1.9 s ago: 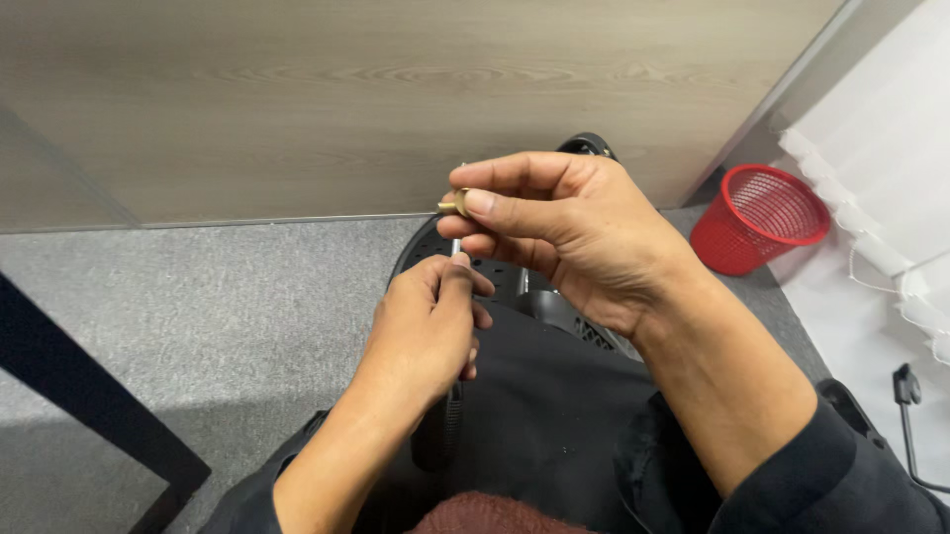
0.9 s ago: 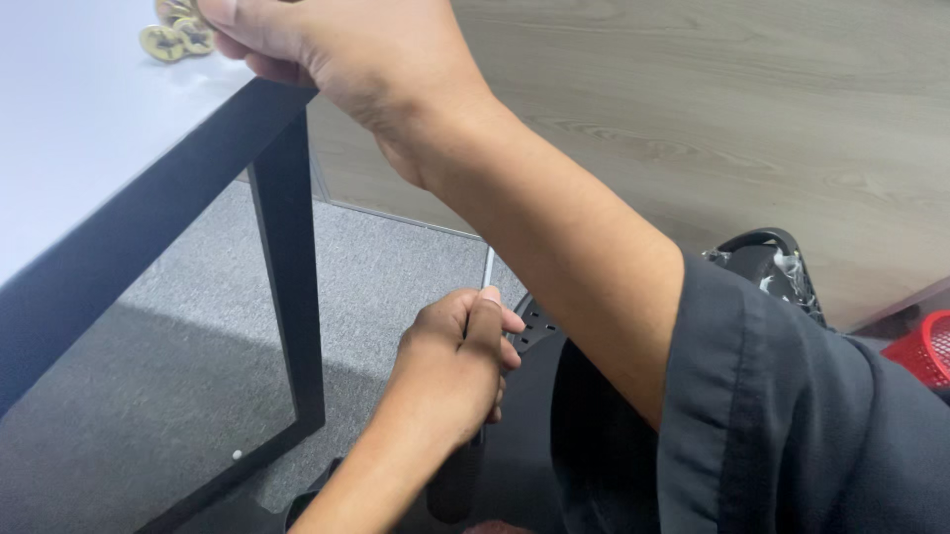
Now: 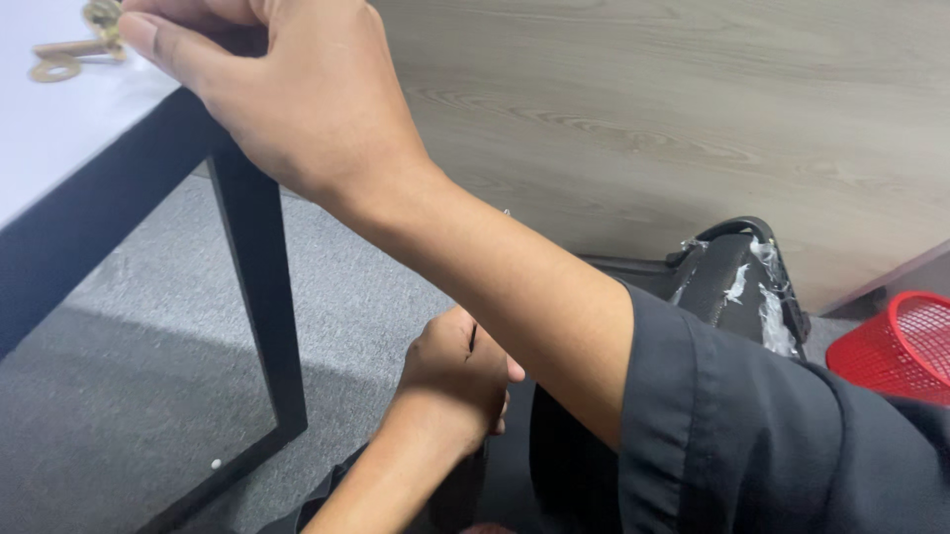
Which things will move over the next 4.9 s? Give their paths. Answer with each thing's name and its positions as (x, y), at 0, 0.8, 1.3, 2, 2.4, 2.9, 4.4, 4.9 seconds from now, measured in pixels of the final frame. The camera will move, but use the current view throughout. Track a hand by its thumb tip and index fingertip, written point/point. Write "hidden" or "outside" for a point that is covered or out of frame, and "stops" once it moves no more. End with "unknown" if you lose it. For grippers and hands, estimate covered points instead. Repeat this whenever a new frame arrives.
black-handled screwdriver: (482, 356) (612, 400) (726, 395) (743, 416) (773, 411) (784, 408) (780, 416) (803, 424)
black chair seat with armrests and torn plastic: (739, 319) (739, 319) (739, 319) (739, 319) (739, 319) (739, 319) (912, 365) (902, 365)
left hand: (498, 323)/(512, 352) (640, 345)/(642, 393) (769, 359)/(755, 401) (781, 405)/(784, 433) (770, 373)/(751, 382) (712, 334)/(653, 304) (667, 399)/(692, 371) (663, 386)/(694, 364)
right hand: (135, 25)/(152, 3) (617, 216)/(599, 216) (827, 316)/(807, 309) (791, 407)/(755, 401) (772, 404)/(748, 411) (768, 394)/(751, 403) (782, 400)/(757, 410) (802, 406)/(784, 419)

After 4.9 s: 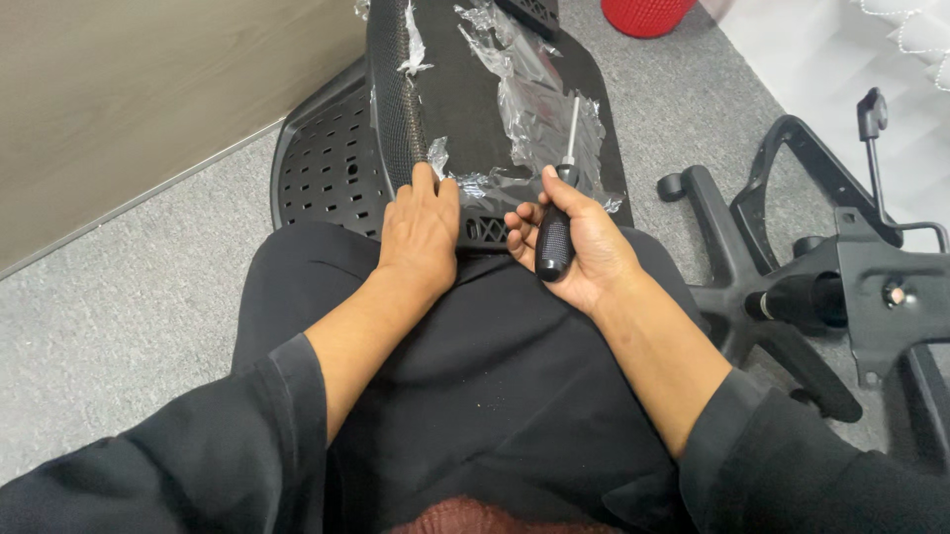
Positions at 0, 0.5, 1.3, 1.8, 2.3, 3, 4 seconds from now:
black-handled screwdriver: (563, 190) (571, 198) (640, 227) (649, 229) (658, 229) (663, 227) (647, 215)
black chair seat with armrests and torn plastic: (494, 119) (486, 117) (511, 89) (494, 82) (498, 76) (467, 67) (389, 64)
left hand: (435, 241)/(445, 195) (440, 236)/(470, 200) (410, 147)/(403, 99) (376, 135)/(338, 115) (360, 124)/(330, 104) (260, 179)/(252, 113) (109, 227)/(72, 158)
right hand: (552, 171)/(545, 198) (555, 181)/(544, 202) (635, 204)/(618, 200) (650, 197)/(631, 206) (640, 188)/(621, 202) (685, 161)/(642, 180) (609, 180)/(588, 185)

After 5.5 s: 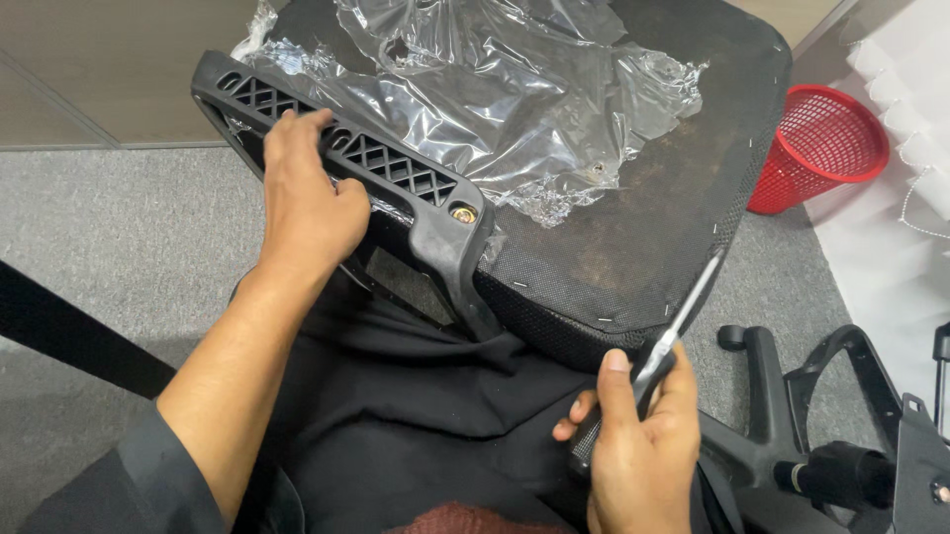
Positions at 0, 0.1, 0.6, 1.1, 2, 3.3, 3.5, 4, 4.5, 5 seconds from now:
black-handled screwdriver: (650, 371) (682, 314) (543, 206) (556, 195) (615, 149) (538, 101) (540, 101) (528, 108) (514, 83) (493, 91)
black chair seat with armrests and torn plastic: (534, 126) (533, 123) (526, 121) (521, 121) (494, 142) (512, 141) (513, 140) (511, 139) (507, 134) (501, 132)
brass screw: (463, 215) (463, 215) (463, 215) (463, 215) (463, 215) (463, 215) (463, 215) (452, 236) (447, 232) (440, 233)
left hand: (341, 179)/(327, 110) (339, 181)/(301, 117) (427, 147)/(278, 174) (420, 145)/(275, 170) (471, 190)/(491, 161) (451, 231)/(499, 204) (457, 231)/(500, 204) (464, 229)/(499, 212) (491, 223)/(507, 206) (493, 228)/(503, 217)
right hand: (612, 352)/(637, 325) (629, 332)/(677, 293) (520, 239)/(537, 202) (528, 229)/(535, 204) (655, 116)/(666, 68) (560, 6)/outside (562, 8)/outside (536, 20)/outside (521, 13)/outside outside

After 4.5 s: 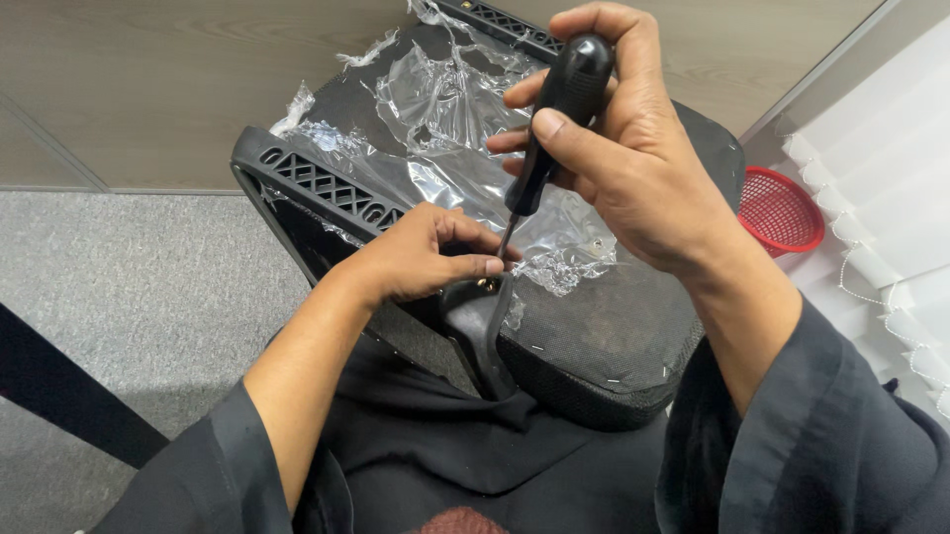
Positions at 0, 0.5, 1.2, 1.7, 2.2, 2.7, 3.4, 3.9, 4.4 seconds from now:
black-handled screwdriver: (536, 166) (519, 171) (535, 172) (552, 172) (533, 151) (522, 158) (546, 179) (580, 185) (548, 167)
left hand: (495, 271)/(510, 257) (498, 276)/(507, 267) (492, 266)/(501, 256) (498, 282)/(507, 263) (506, 253)/(520, 247) (502, 259)/(515, 255) (488, 259)/(500, 252) (485, 244)/(499, 239) (501, 274)/(499, 261)
right hand: (546, 118)/(562, 32) (524, 10)/(527, 93) outside/(548, 66) (587, 10)/(569, 86) outside/(535, 28) outside/(528, 59) (597, 18)/(585, 60) (692, 57)/(621, 114) (574, 70)/(576, 50)

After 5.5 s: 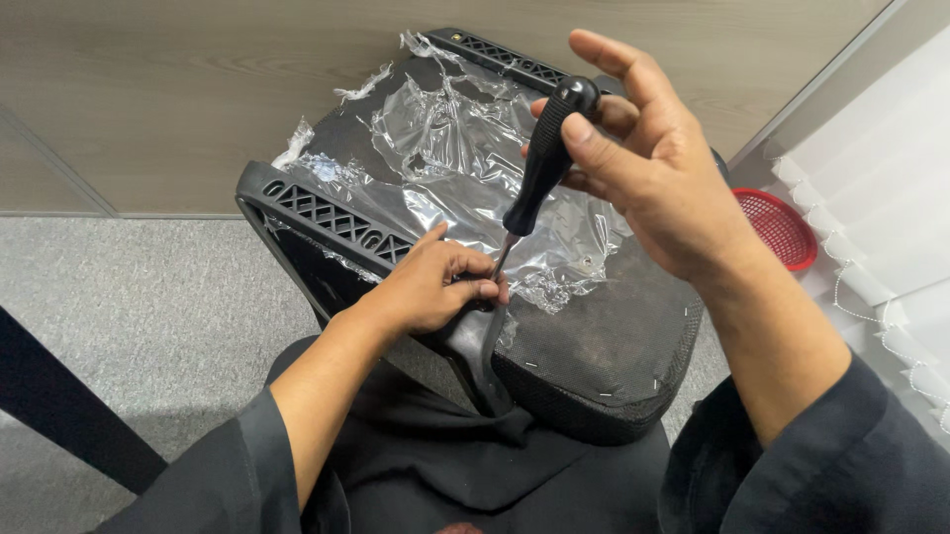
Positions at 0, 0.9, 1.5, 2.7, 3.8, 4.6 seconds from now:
black-handled screwdriver: (533, 190) (528, 190) (511, 189) (524, 184) (524, 199) (515, 205)
left hand: (494, 289)/(502, 295) (494, 274)/(504, 268) (487, 272)/(498, 276) (490, 277)/(504, 269) (478, 277)/(497, 259) (482, 279)/(494, 273)
right hand: (564, 134)/(575, 35) (507, 153)/(535, 96) (505, 183)/(507, 154) (495, 143)/(555, 112) (527, 74)/(553, 99) (499, 99)/(522, 145)

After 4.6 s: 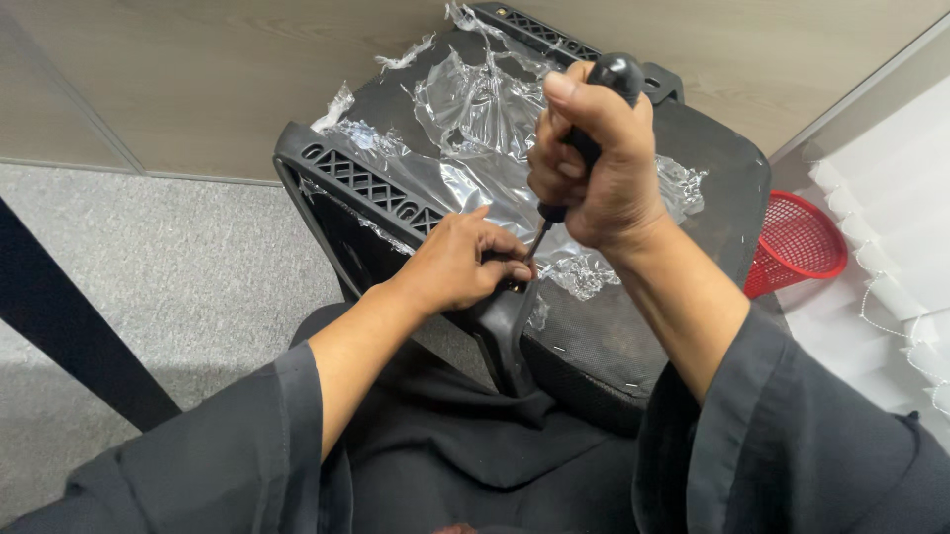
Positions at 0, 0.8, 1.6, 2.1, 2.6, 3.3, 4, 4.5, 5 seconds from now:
black-handled screwdriver: (564, 185) (563, 186) (564, 162) (541, 186) (592, 172) (602, 187) (597, 184) (616, 205) (587, 188)
black chair seat with armrests and torn plastic: (537, 196) (540, 199) (536, 193) (558, 201) (536, 197) (545, 199) (536, 199) stops
left hand: (515, 262)/(527, 257) (520, 266)/(518, 258) (517, 276)/(526, 267) (524, 283)/(534, 276) (513, 274)/(524, 258) (509, 255)/(502, 239) (502, 254)/(502, 243) stops
right hand: (560, 74)/(576, 124) (548, 77)/(565, 135) (582, 37)/(586, 70) (550, 47)/(541, 131) (677, 37)/(641, 57) (702, 37)/(660, 90) (717, 85)/(633, 108) (761, 104)/(672, 141) (701, 64)/(608, 147)

